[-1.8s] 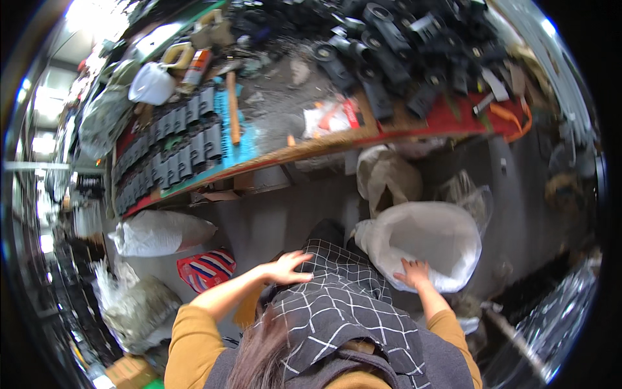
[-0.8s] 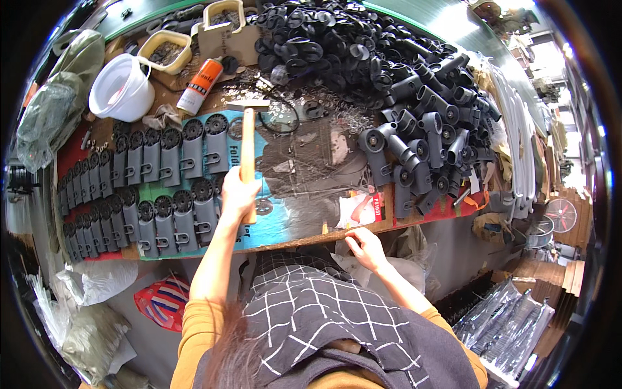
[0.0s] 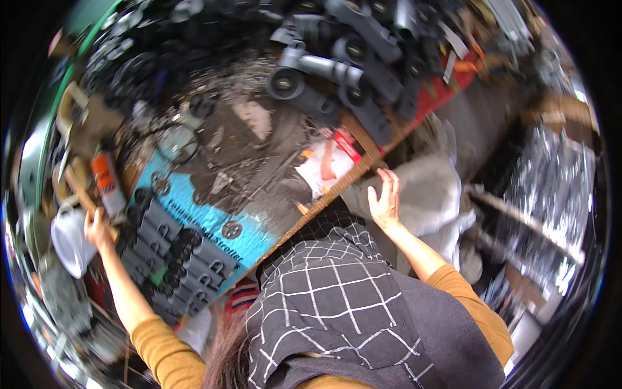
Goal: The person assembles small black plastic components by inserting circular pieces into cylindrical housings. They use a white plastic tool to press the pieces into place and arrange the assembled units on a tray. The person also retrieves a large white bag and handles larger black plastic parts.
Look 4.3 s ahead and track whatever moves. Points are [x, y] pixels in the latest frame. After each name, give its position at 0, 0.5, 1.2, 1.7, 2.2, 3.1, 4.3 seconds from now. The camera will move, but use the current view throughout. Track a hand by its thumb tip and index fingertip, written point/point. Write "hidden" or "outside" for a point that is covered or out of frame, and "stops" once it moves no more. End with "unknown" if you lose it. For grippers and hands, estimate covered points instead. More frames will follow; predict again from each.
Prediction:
large white woven sack: [418, 204] [416, 196] [413, 186] stops
dark grey plastic joint housing: [303, 95] [303, 95] [286, 103] [264, 185] [264, 194] stops
round black plastic cap: [201, 105] [201, 105] [201, 105] [195, 108] [231, 166] [223, 230] [197, 231]
left hand: [97, 208]/[96, 208] [86, 212]/[75, 213] [265, 230]/[254, 218] [244, 175]/[236, 163] [240, 188]/[237, 180] [218, 230]/[216, 218] [167, 100]/[148, 90]
right hand: [370, 189]/[380, 170] [384, 204]/[400, 200] [288, 123]/[293, 81] [215, 110]/[200, 101] [248, 161]/[246, 152] [216, 95]/[219, 85] [150, 47]/[146, 42]

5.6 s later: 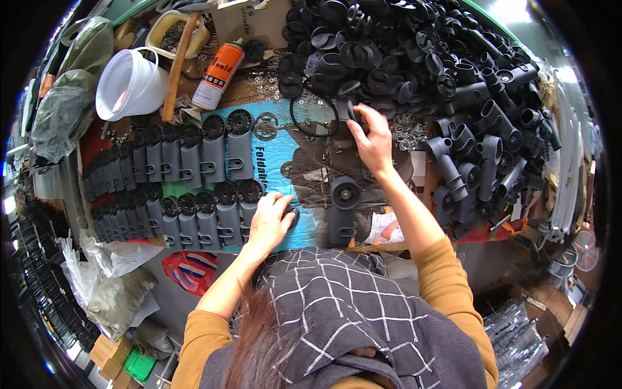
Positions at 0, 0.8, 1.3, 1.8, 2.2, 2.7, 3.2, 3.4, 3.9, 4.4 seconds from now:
dark grey plastic joint housing: [343, 208] [343, 208] [343, 213] [341, 212] [359, 226] [359, 248] [354, 237] [356, 219] [356, 219] [364, 221]
round black plastic cap: [355, 113] [342, 209] [344, 191] [343, 190] [363, 205] [372, 249] [368, 238] [360, 200] [356, 199] [372, 203]
left hand: [292, 214]/[291, 197] [334, 211]/[329, 211] [338, 195]/[336, 174] [336, 191]/[336, 173] [352, 233]/[355, 181] [355, 272]/[378, 223] [349, 252]/[369, 210] [344, 216]/[351, 183] [346, 205]/[349, 185] [362, 229]/[367, 183]
right hand: [351, 121]/[356, 110] [349, 209]/[352, 212] [351, 197]/[357, 185] [348, 193]/[354, 184] [368, 201]/[367, 195] [368, 250]/[377, 241] [369, 236]/[374, 233] [363, 206]/[365, 209] [360, 205]/[365, 191] [375, 203]/[375, 199]

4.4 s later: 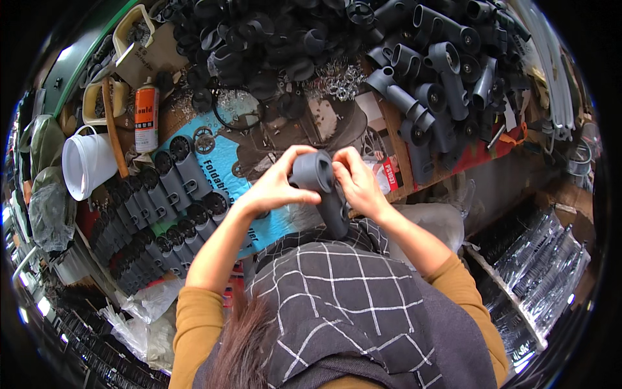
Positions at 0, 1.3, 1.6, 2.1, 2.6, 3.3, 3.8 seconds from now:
dark grey plastic joint housing: [324, 193] [308, 188] [307, 200] [321, 183] [380, 164] stops
dark grey plastic joint housing: [400, 98] [400, 98] [400, 98] [400, 98] [400, 98] [305, 190] [304, 192]
round black plastic cap: [324, 171] [311, 169] [307, 174] [323, 169] [377, 147] stops
left hand: [319, 203]/[314, 152] [266, 156]/[295, 152] [265, 164]/[293, 157] [283, 152]/[313, 154] [310, 147]/[316, 148] [308, 163]/[300, 152] [273, 132]/[285, 133]
right hand: [330, 169]/[330, 164] [314, 220]/[317, 179] [312, 194]/[326, 172] [317, 213]/[340, 168] [377, 151]/[409, 126] [298, 115]/[294, 102] [301, 132]/[296, 129]

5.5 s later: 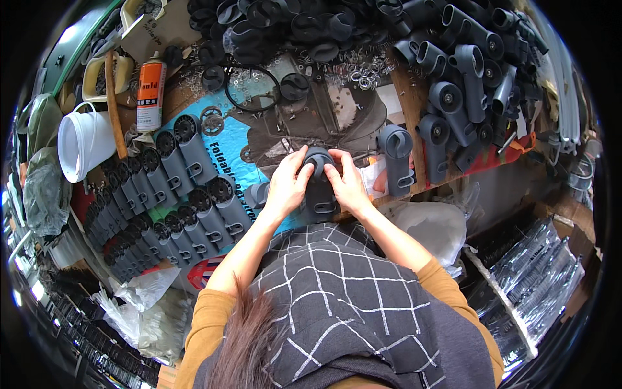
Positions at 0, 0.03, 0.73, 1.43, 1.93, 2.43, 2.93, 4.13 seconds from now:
dark grey plastic joint housing: [398, 160] [398, 160] [398, 160] [398, 160] [398, 160] [398, 160] [398, 160] [416, 224]
dark grey plastic joint housing: [320, 183] [320, 184] [327, 203] [331, 206] [322, 190] [332, 211] [340, 218] [394, 183]
round black plastic cap: [317, 161] [317, 161] [331, 181] [343, 194] [326, 169] [343, 194] [353, 203] hidden
left hand: [310, 167]/[304, 146] [310, 167]/[304, 146] [327, 219]/[314, 162] [336, 221]/[312, 160] [271, 150]/[310, 148] [298, 162]/[328, 164] [309, 158]/[342, 169] [386, 187]/[374, 153]
right hand: [326, 167]/[332, 152] [326, 167]/[331, 152] [338, 180]/[341, 181] [339, 202]/[350, 187] [319, 222]/[330, 178] [337, 192]/[344, 188] [344, 214]/[357, 196] [403, 234]/[390, 210]

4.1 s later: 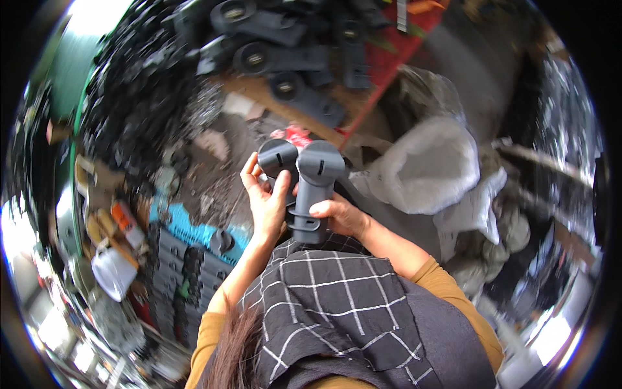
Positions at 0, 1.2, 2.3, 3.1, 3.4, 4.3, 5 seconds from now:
dark grey plastic joint housing: [306, 98] [271, 209] [236, 215] [236, 215] [236, 215] [236, 215] [245, 212]
round black plastic cap: [179, 163] [179, 163] [190, 191] [218, 216] [230, 238] hidden [220, 247]
round black plastic cap: hidden hidden hidden [168, 129] [172, 130] [217, 209] [228, 197]
left hand: [284, 174]/[255, 156] [269, 217]/[240, 195] [201, 204]/[197, 194] [213, 216]/[215, 214] [231, 232]/[227, 227] [223, 209]/[220, 208] [233, 201]/[225, 190]
right hand: [320, 206]/[301, 190] [298, 226]/[272, 185] [194, 192]/[190, 182] [225, 203]/[230, 199] [187, 132]/[185, 122] [229, 196]/[234, 189] [243, 195]/[242, 181]

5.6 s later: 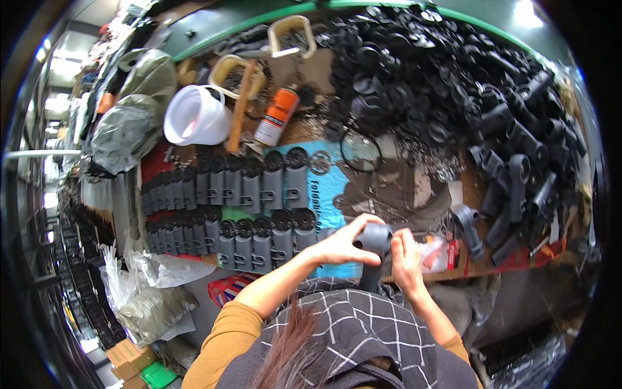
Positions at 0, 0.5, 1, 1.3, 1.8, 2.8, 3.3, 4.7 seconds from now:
dark grey plastic joint housing: [372, 253] [365, 272] [340, 254] [294, 213] [296, 186] [281, 145] [232, 134] [305, 185]
round black plastic cap: [386, 239] [378, 273] [352, 251] [299, 194] [298, 170] [273, 133] [219, 126] [292, 158]
dark plastic joint with fitted cap: hidden hidden hidden hidden hidden [235, 44] [250, 47] [333, 158]
left hand: [377, 265]/[382, 224] [370, 294]/[373, 246] [354, 269]/[338, 221] [297, 220]/[279, 170] [258, 166]/[287, 154] [253, 137]/[278, 126] [240, 131]/[247, 128] [304, 178]/[306, 170]
right hand: [393, 237]/[393, 239] [383, 260]/[382, 261] [361, 227]/[353, 222] [311, 252]/[316, 202] [308, 218]/[314, 176] [300, 184]/[298, 128] [269, 49]/[269, 42] [352, 177]/[352, 159]

